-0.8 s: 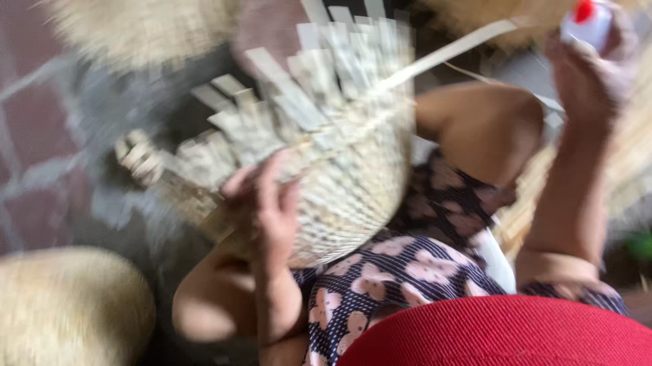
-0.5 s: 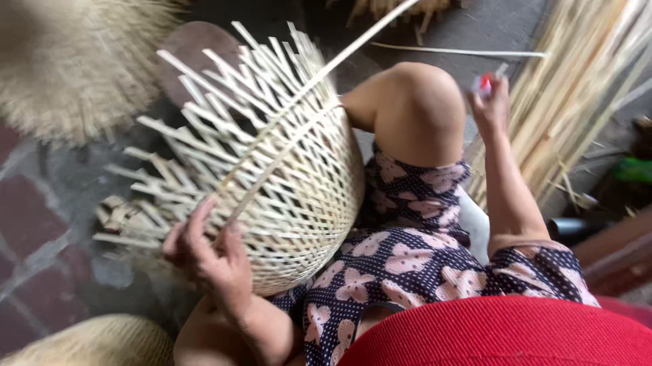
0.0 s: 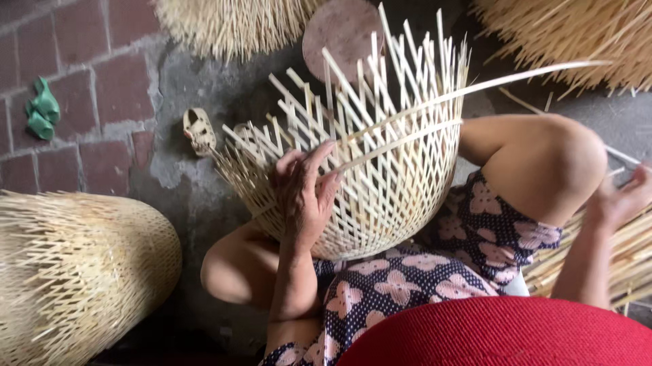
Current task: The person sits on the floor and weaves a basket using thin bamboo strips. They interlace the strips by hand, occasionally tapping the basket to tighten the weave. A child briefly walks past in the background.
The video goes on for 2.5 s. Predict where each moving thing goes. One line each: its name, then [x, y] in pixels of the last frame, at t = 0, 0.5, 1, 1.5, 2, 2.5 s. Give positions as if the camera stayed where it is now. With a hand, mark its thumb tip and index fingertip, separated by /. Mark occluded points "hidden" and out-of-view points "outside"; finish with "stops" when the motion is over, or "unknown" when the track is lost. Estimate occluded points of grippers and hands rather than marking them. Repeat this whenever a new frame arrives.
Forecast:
partly woven bamboo basket: [357, 168] [346, 174] [341, 177] [339, 178] [342, 182] [346, 181]
long thin bamboo weaving strip: [469, 90] [453, 104] [455, 129] [431, 107] [456, 111] [455, 106]
right hand: [610, 151]/[644, 145] [445, 135]/[438, 115] [364, 138]/[357, 132] [393, 145]/[393, 143] [357, 125]/[366, 103] [429, 131]/[430, 136]

